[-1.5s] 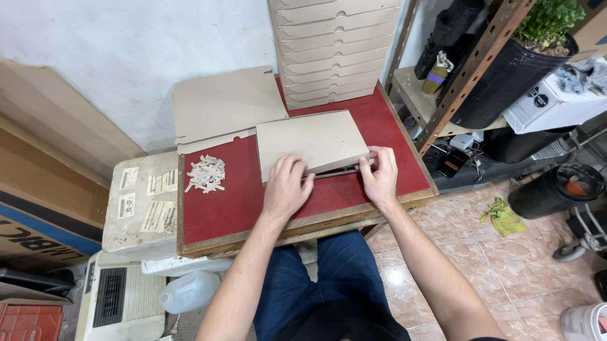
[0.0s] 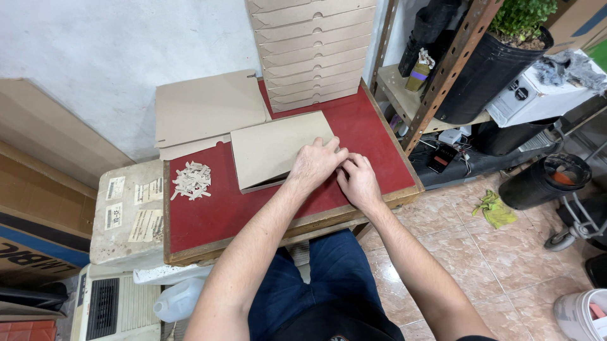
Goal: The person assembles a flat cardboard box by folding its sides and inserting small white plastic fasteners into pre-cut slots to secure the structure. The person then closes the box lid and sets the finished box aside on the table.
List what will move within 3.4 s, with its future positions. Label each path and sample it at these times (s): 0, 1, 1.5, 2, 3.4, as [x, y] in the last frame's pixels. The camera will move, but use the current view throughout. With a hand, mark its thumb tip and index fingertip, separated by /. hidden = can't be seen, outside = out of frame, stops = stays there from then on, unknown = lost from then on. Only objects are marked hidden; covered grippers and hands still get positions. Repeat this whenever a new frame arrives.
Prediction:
left hand: [339, 159]/[340, 156] [337, 167]/[342, 154] [333, 179]/[332, 155] [286, 153]/[267, 138] [257, 145]/[232, 140]
right hand: [342, 171]/[339, 166] [345, 166]/[345, 158] [346, 167]/[337, 160] [346, 168]/[337, 165] [297, 142]/[313, 123]

